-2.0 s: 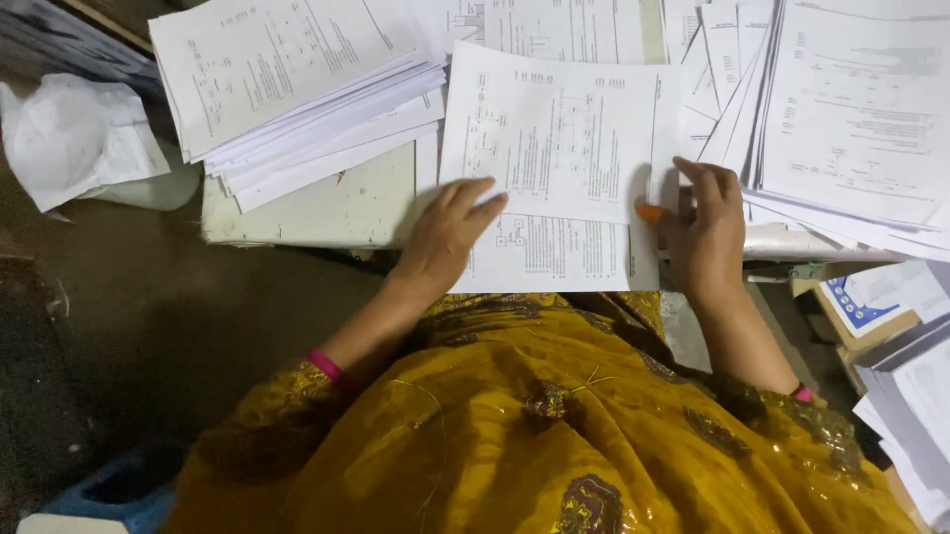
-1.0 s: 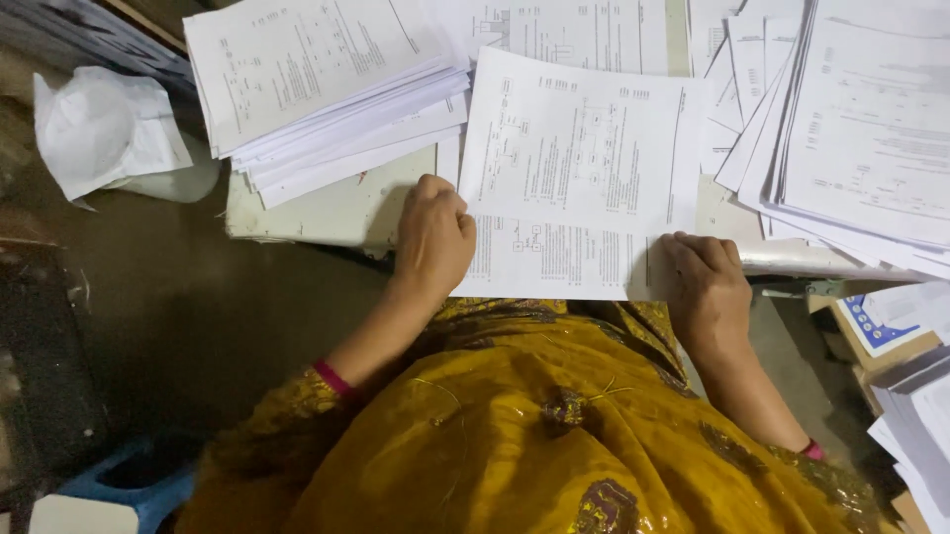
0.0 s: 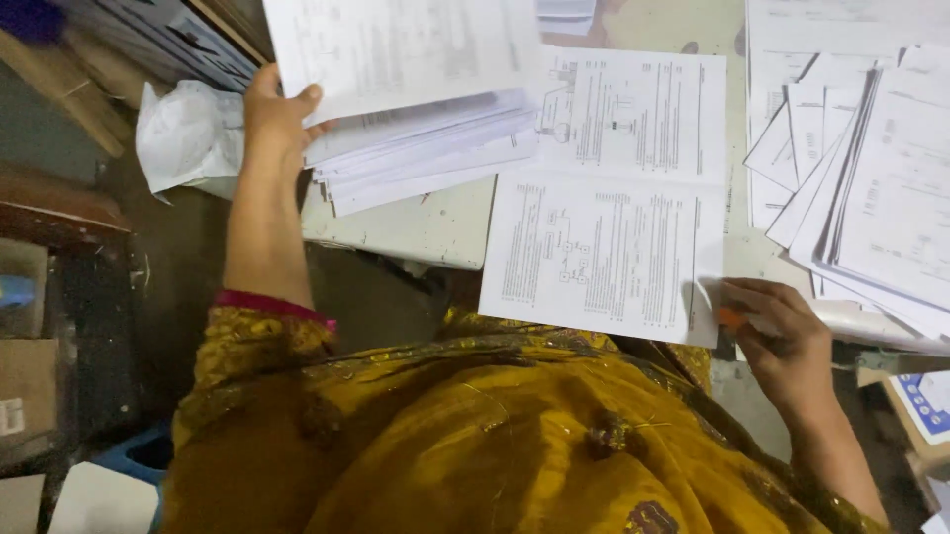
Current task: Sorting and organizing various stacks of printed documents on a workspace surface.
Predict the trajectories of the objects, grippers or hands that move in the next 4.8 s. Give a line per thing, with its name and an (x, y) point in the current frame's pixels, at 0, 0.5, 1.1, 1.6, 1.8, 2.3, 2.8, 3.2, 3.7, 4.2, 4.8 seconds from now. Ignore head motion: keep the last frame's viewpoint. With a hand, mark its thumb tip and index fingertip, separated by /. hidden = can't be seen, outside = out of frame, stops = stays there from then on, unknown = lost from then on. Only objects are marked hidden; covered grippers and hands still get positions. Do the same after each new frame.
printed paper sheet: (404, 37) (402, 90) (402, 90) (402, 90) (402, 90) (402, 90) (402, 90) (402, 90) (402, 90) (402, 90) hidden
printed paper sheet: (612, 185) (611, 181) (636, 192) (630, 237) (638, 235) (638, 185) (636, 188) (634, 186) (633, 188) (653, 196) (406, 74)
left hand: (316, 91)/(300, 65) (453, 254)/(472, 197) (530, 227)/(568, 217) (535, 272)/(554, 262) (543, 258)/(551, 231) (534, 225)/(509, 177) (562, 269)/(584, 256) (508, 266)/(525, 249) (519, 240)/(501, 206) (554, 210)/(531, 188) (325, 125)/(320, 113)
right hand: (746, 330)/(726, 291) (714, 292)/(695, 277) (776, 295)/(752, 303) (728, 275)/(713, 273) (718, 260)/(720, 257) (721, 265)/(769, 213) (622, 273)/(613, 253) (681, 293)/(666, 281) (731, 317)/(717, 288) (775, 328)/(752, 298) (695, 342)/(687, 316)

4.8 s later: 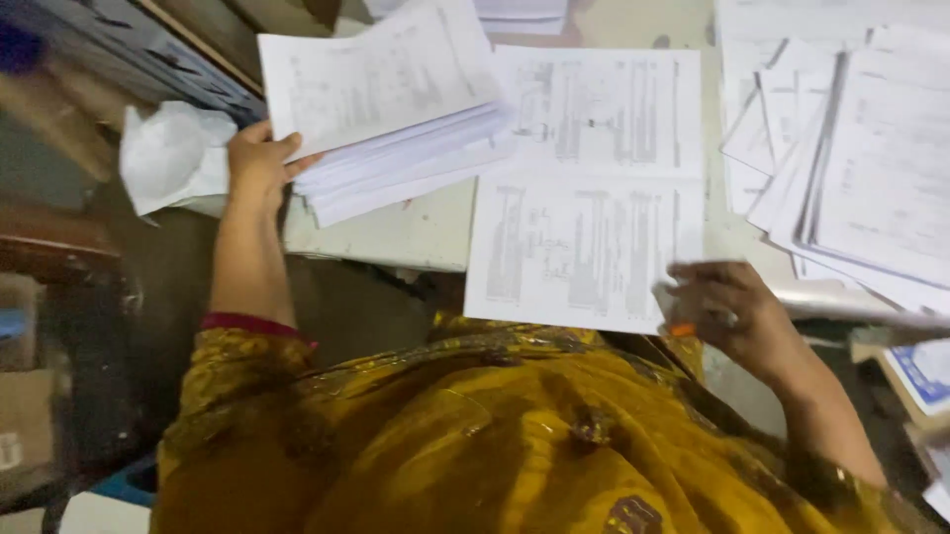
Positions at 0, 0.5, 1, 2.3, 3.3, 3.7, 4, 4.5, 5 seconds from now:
printed paper sheet: (588, 181) (590, 171) (611, 192) (607, 165) (607, 175) (609, 173) (611, 177) (613, 179) (659, 201)
left hand: (303, 134)/(297, 122) (433, 239)/(427, 160) (518, 226)/(540, 197) (508, 227)/(482, 182) (544, 263)/(563, 249) (502, 261)/(519, 248) (487, 260)/(496, 251) (518, 209)/(498, 199) (565, 223)/(555, 197)
right hand: (684, 327)/(675, 301) (696, 267)/(688, 264) (763, 282)/(744, 267) (706, 228)/(738, 199) (600, 269)/(608, 258) (648, 276)/(650, 274) (709, 279)/(698, 272) (703, 287)/(701, 265) (764, 299)/(757, 279)

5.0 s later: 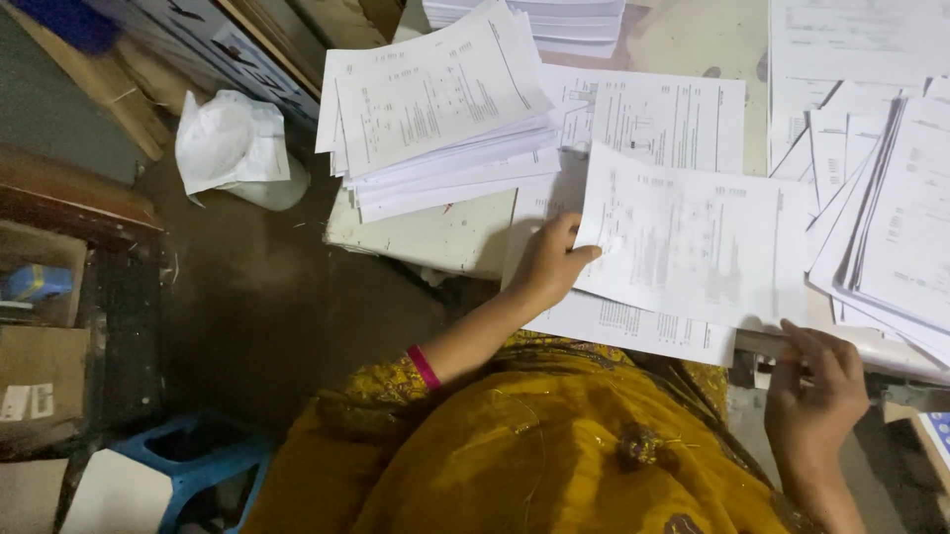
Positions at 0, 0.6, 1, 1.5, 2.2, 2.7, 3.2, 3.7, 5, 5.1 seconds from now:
printed paper sheet: (695, 237) (436, 101) stops
printed paper sheet: (631, 323) (631, 323) (631, 197) (646, 204) (644, 269) (664, 192) (654, 207) (651, 202) (650, 202) (653, 212)
left hand: (599, 249)/(592, 223) (371, 142)/(327, 107) (498, 304)/(535, 251) (515, 253)/(563, 221) (541, 280)/(562, 272) (554, 250)/(527, 199) (574, 284)/(610, 276) (513, 265)/(531, 260) (550, 243)/(535, 224) (556, 226)/(516, 196)
right hand: (794, 347)/(789, 325) (709, 355)/(713, 314) (732, 321)/(714, 305) (756, 325)/(754, 313) (735, 312)/(729, 300) (739, 286)/(782, 249) (645, 292)/(642, 283) (724, 311)/(712, 308) (756, 342)/(734, 306) (757, 343)/(737, 306)

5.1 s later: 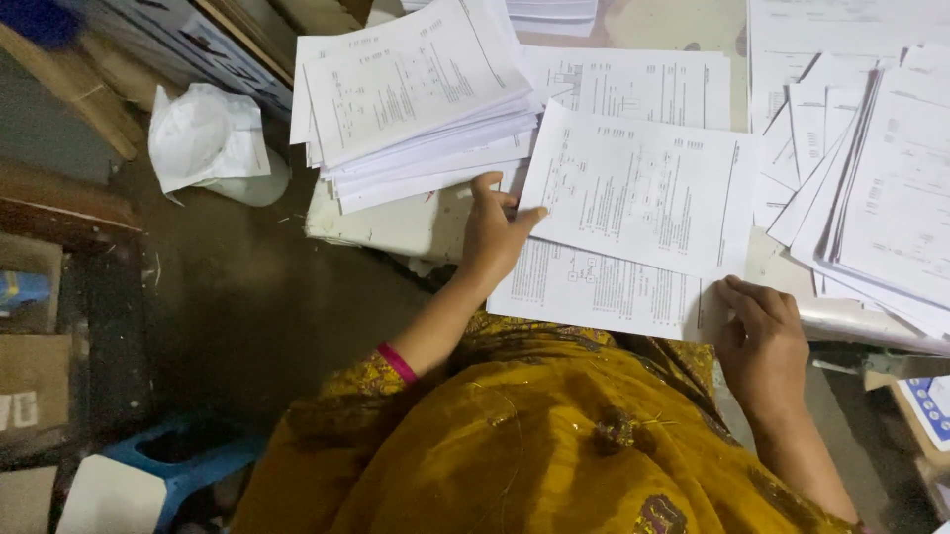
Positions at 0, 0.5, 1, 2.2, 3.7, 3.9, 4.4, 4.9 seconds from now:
printed paper sheet: (638, 193) (606, 132) (412, 78) (415, 91) (415, 91) (415, 91) (415, 91) hidden
printed paper sheet: (604, 294) (604, 294) (624, 175) (649, 252) (657, 187) (657, 191) (654, 195) (442, 47)
left hand: (542, 210)/(501, 180) (496, 158)/(488, 132) (338, 139)/(271, 86) (536, 272)/(552, 266) (515, 256)/(534, 253) (529, 253)/(531, 242) (553, 188)/(527, 203) (345, 95)/(340, 84)
right hand: (744, 320)/(723, 284) (751, 313)/(754, 280) (724, 280)/(711, 271) (727, 287)/(720, 285) (740, 306)/(733, 298) (745, 312)/(734, 298) (753, 331)/(739, 288) (725, 331)/(725, 307)

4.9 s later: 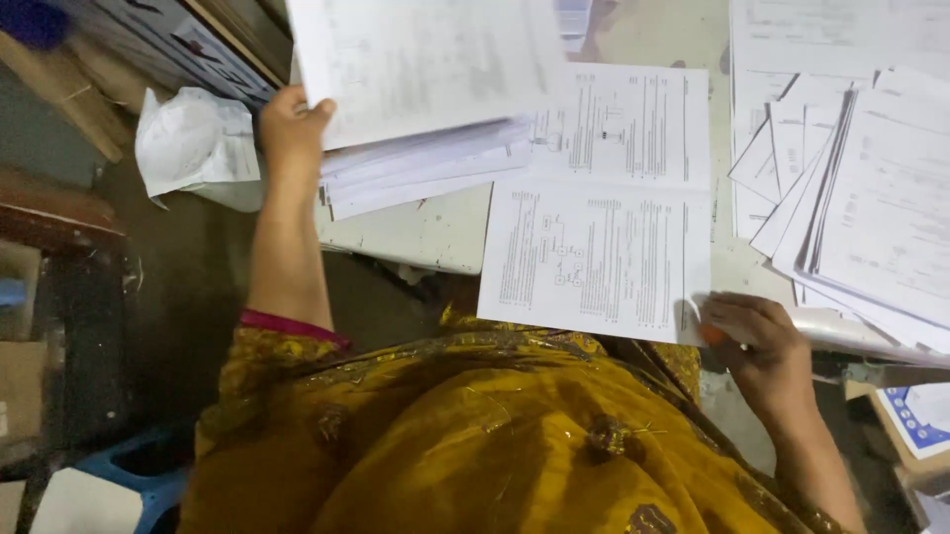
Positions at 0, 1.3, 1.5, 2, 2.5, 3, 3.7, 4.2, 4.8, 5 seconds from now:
printed paper sheet: (427, 56) (407, 93) stops
printed paper sheet: (603, 196) (595, 170) (600, 171) (605, 176) (623, 256) (648, 198) (623, 190) (622, 189) (628, 193) (629, 199)
left hand: (331, 104)/(326, 92) (475, 305)/(534, 227) (481, 296)/(527, 228) (503, 230)/(539, 206) (521, 295)/(545, 294) (534, 244)/(506, 240) (549, 265)/(578, 258) (499, 261)/(521, 257) (525, 221)/(495, 189) (540, 209)/(534, 208)
right hand: (708, 333)/(707, 311) (713, 291)/(698, 261) (704, 276)/(693, 263) (719, 294)/(712, 282) (719, 294)/(712, 284) (717, 269)/(737, 258) (670, 254)/(662, 245) (698, 291)/(683, 287) (696, 311)/(711, 282) (704, 316)/(716, 290)

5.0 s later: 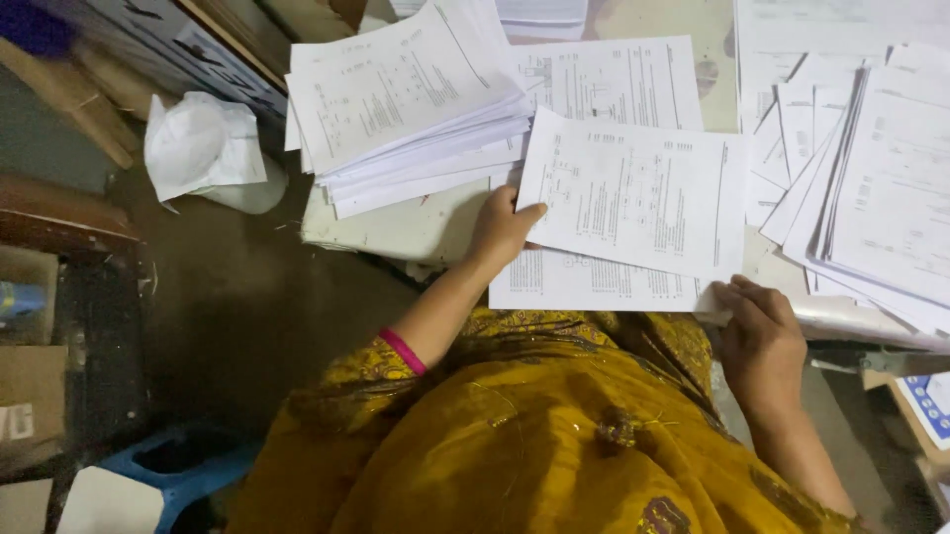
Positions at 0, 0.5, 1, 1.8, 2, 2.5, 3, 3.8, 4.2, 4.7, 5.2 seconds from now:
printed paper sheet: (634, 196) (450, 50) (397, 90) stops
printed paper sheet: (597, 285) (597, 285) (600, 172) (613, 168) (630, 185) (624, 259) (641, 184) (624, 212) (629, 207) (634, 209) (678, 172)
left hand: (544, 206)/(539, 205) (362, 113)/(342, 82) (435, 203)/(421, 144) (507, 217)/(546, 185) (517, 218)/(548, 199) (516, 261)/(533, 257) (531, 236)/(507, 195) (556, 280)/(573, 264) (495, 273)/(510, 266) (553, 265)/(592, 238) (550, 195)/(587, 177)
right hand: (711, 314)/(724, 287) (746, 319)/(738, 287) (731, 298)/(714, 266) (749, 281)/(740, 271) (793, 274)/(781, 265) (710, 288)/(704, 276) (715, 276)/(759, 241) (623, 289)/(603, 273) (712, 311)/(708, 286) (748, 313)/(722, 297) (807, 321)/(833, 285)

